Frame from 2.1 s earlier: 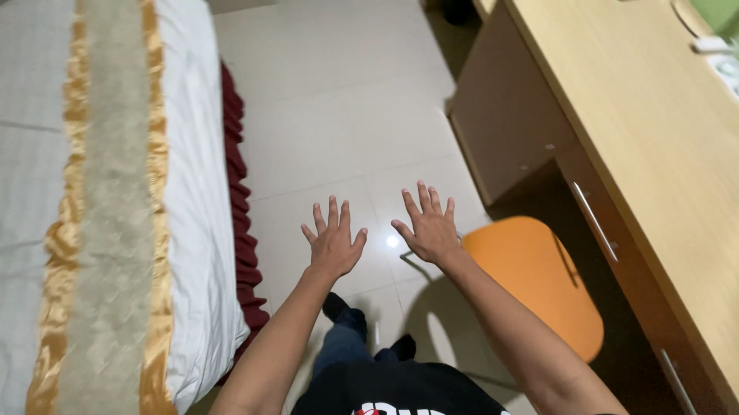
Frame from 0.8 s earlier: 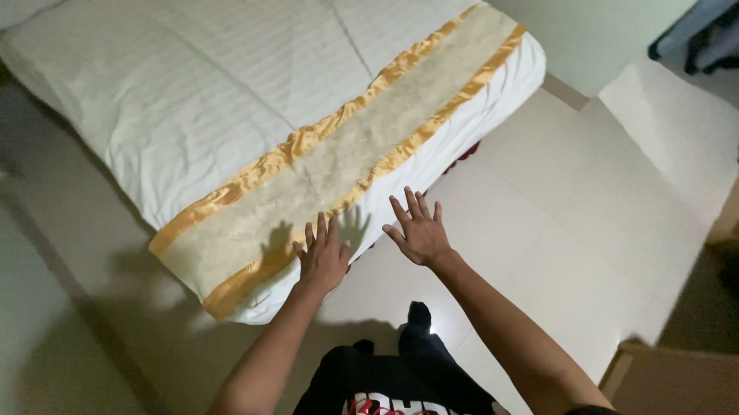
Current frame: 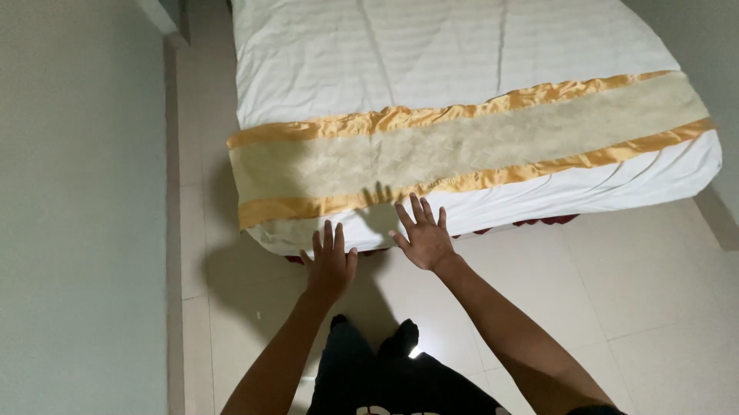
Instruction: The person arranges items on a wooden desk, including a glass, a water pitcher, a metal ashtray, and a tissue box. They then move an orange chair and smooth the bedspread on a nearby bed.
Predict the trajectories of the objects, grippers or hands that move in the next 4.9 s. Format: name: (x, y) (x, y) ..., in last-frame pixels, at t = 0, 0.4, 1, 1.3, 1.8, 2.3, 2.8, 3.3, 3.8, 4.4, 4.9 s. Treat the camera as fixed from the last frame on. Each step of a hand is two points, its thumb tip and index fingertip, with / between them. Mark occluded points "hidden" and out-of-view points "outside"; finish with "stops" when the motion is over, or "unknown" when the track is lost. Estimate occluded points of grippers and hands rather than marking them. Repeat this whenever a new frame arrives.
beige bed runner with gold satin borders: (462, 148) (462, 148) (462, 148) (462, 148) (462, 148) (462, 148) (441, 191) stops
left hand: (355, 251)/(338, 226) (352, 244)/(335, 221) (396, 216)/(376, 189) (409, 207)/(388, 182) (403, 181)/(384, 159) (400, 195)/(383, 172) (378, 206)/(358, 186) (422, 196)/(409, 178) (405, 199)/(389, 178) (362, 207)/(340, 188) (375, 198)/(350, 182)
right hand: (390, 234)/(400, 205) (388, 229)/(397, 199) (420, 200)/(425, 171) (440, 195)/(443, 167) (422, 173)/(423, 147) (412, 187)/(416, 164) (416, 193)/(420, 171) stops

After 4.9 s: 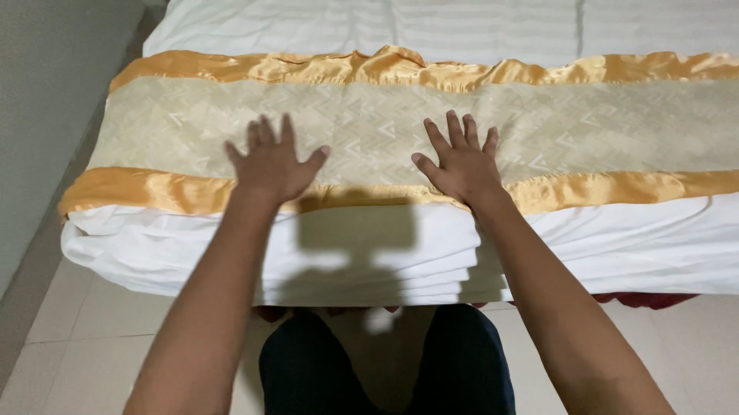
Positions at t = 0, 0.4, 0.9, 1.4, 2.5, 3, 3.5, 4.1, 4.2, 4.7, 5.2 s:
left hand: (328, 151)/(286, 117) (396, 165)/(373, 125) (367, 180)/(341, 135) (330, 212)/(338, 172) (307, 214)/(322, 178) (375, 173)/(373, 137) (368, 179)/(351, 138) (279, 183)/(250, 145) (280, 183)/(251, 146) (280, 185)/(248, 145) (344, 137)/(329, 97)
right hand: (414, 158)/(428, 122) (414, 160)/(430, 121) (415, 168)/(426, 127) (399, 186)/(398, 145) (486, 207)/(476, 170) (419, 156)/(418, 119) (397, 177)/(400, 141) (396, 179)/(398, 143) (396, 178)/(399, 142) (397, 188)/(401, 147) (415, 120)/(405, 105)

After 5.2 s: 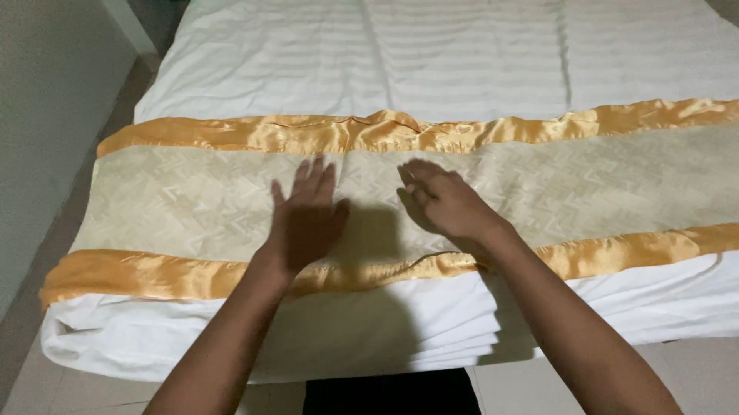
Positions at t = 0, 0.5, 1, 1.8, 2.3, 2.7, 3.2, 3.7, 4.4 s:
beige bed runner with gold satin borders: (464, 196) (455, 185) (454, 180) (452, 183) (446, 184) (443, 179) (443, 181) (436, 180) (443, 187)
left hand: (344, 206)/(326, 165) (367, 162)/(338, 124) (356, 149)/(323, 112) (338, 160)/(310, 125) (320, 151)/(285, 113) (349, 167)/(321, 122) (248, 140)/(218, 111) (316, 180)/(284, 133) (348, 212)/(319, 169)
right hand: (414, 189)/(403, 170) (389, 151)/(399, 125) (396, 136)/(410, 110) (414, 147)/(421, 124) (407, 141)/(414, 113) (352, 157)/(352, 130) (351, 156)/(355, 131) (350, 167)/(359, 133) (369, 203)/(381, 166)

